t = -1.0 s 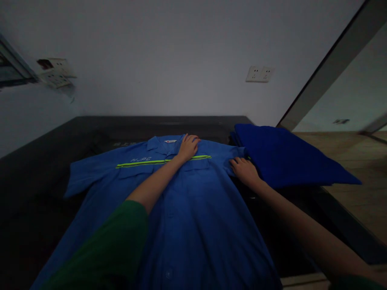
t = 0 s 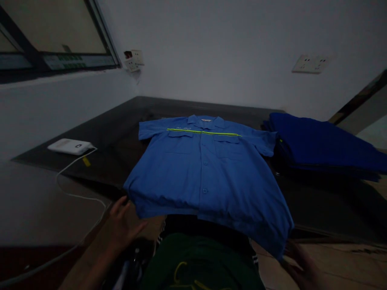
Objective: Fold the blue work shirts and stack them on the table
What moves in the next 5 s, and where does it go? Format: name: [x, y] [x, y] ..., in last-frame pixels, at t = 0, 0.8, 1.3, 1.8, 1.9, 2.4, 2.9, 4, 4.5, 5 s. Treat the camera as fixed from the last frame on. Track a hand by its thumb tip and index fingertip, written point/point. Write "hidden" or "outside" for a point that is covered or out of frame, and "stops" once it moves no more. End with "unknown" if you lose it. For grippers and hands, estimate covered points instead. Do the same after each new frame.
blue work shirt with neon stripe: [204, 160] [205, 158] [204, 160] [205, 163] [205, 163] [204, 163] [206, 162] [200, 162] [195, 162] [195, 164]
left hand: [147, 215]/[133, 200] [135, 212]/[139, 199] unknown
right hand: [282, 249]/[283, 240] [285, 245]/[297, 235] [327, 254]/[316, 242] [265, 244]/[271, 237] [226, 234]/[224, 227] [208, 218]/[207, 222] [260, 239]/[246, 241] [144, 141]/[145, 131] [149, 121]/[152, 121] [147, 130]/[145, 126]

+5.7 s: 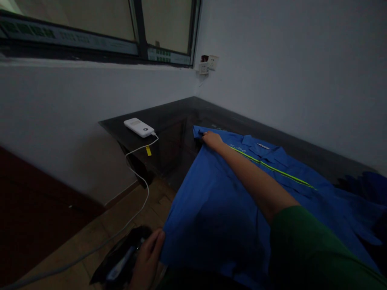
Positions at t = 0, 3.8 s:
blue work shirt with neon stripe: [255, 200] [261, 205]
left hand: [165, 231]/[167, 235] [179, 239]/[183, 240]
right hand: [205, 139]/[202, 141] [242, 145]/[244, 149]

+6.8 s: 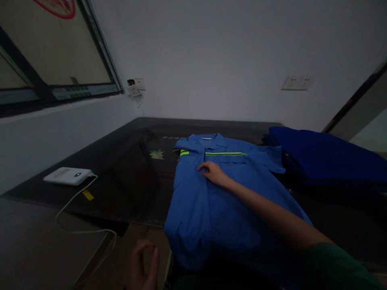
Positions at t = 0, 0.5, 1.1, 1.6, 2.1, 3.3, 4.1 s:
blue work shirt with neon stripe: [213, 185] [211, 182] [210, 178] [210, 184] [210, 176] [212, 177] [212, 182]
left hand: [156, 242]/[153, 239] [185, 155]/[187, 154] [188, 159]/[191, 154] [182, 141]/[186, 136] [187, 134]/[189, 135] [196, 139]/[195, 141] [190, 130]/[191, 132]
right hand: [204, 175]/[197, 171] [200, 142]/[201, 145] [209, 138]/[205, 133] [213, 140]/[209, 136] [204, 133]/[206, 136] [215, 152]/[214, 145] [216, 145]/[219, 144]

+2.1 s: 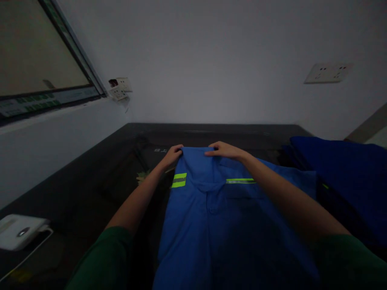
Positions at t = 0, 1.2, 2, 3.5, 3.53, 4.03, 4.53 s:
blue work shirt with neon stripe: [214, 222] [217, 223] [217, 224] [217, 224] [217, 223] [215, 225] [222, 246]
left hand: [182, 153]/[184, 154] [194, 157]/[193, 158] [186, 146]/[188, 148] [185, 158]/[179, 158] [184, 160]/[178, 161] [183, 153]/[181, 145] [159, 244]/[157, 234]
right hand: [205, 157]/[208, 158] [220, 186]/[218, 174] [221, 164]/[224, 162] [161, 241]/[158, 240] [159, 239]/[156, 237] [152, 240]/[155, 232] [160, 223]/[155, 222]

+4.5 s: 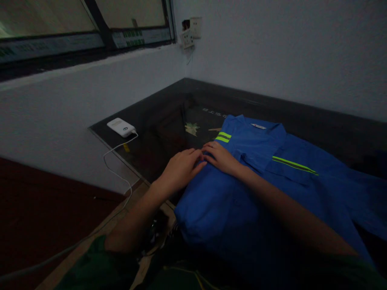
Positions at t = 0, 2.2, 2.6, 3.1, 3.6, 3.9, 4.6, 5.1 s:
blue work shirt with neon stripe: [249, 190] [249, 187] [247, 181] [247, 182] [245, 186] [243, 185] [234, 186] [232, 181]
left hand: [204, 164]/[202, 160] [166, 263]/[169, 266] [159, 242]/[156, 253] [170, 212]/[171, 217] [207, 185]/[207, 169] [209, 188]/[212, 170] [230, 151]/[232, 140] [234, 123]/[231, 117]
right hand: [203, 156]/[199, 155] [230, 109]/[235, 106] [226, 116]/[230, 113] [212, 127]/[217, 124] [209, 133]/[214, 132] [214, 125]/[220, 119] [244, 159]/[244, 149] [247, 160]/[241, 155]

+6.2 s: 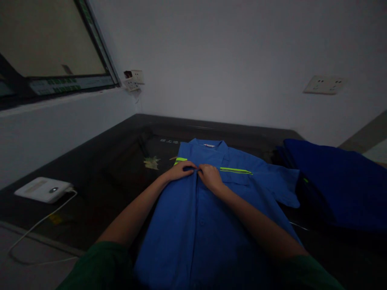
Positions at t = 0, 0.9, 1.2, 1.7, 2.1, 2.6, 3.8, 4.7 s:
right hand: [200, 172]/[198, 171] [204, 181]/[202, 177] [201, 178]/[203, 177] [203, 173]/[203, 171] [207, 176]/[207, 174] [213, 169]/[207, 167] [200, 177]/[199, 176] [198, 173]/[199, 171]

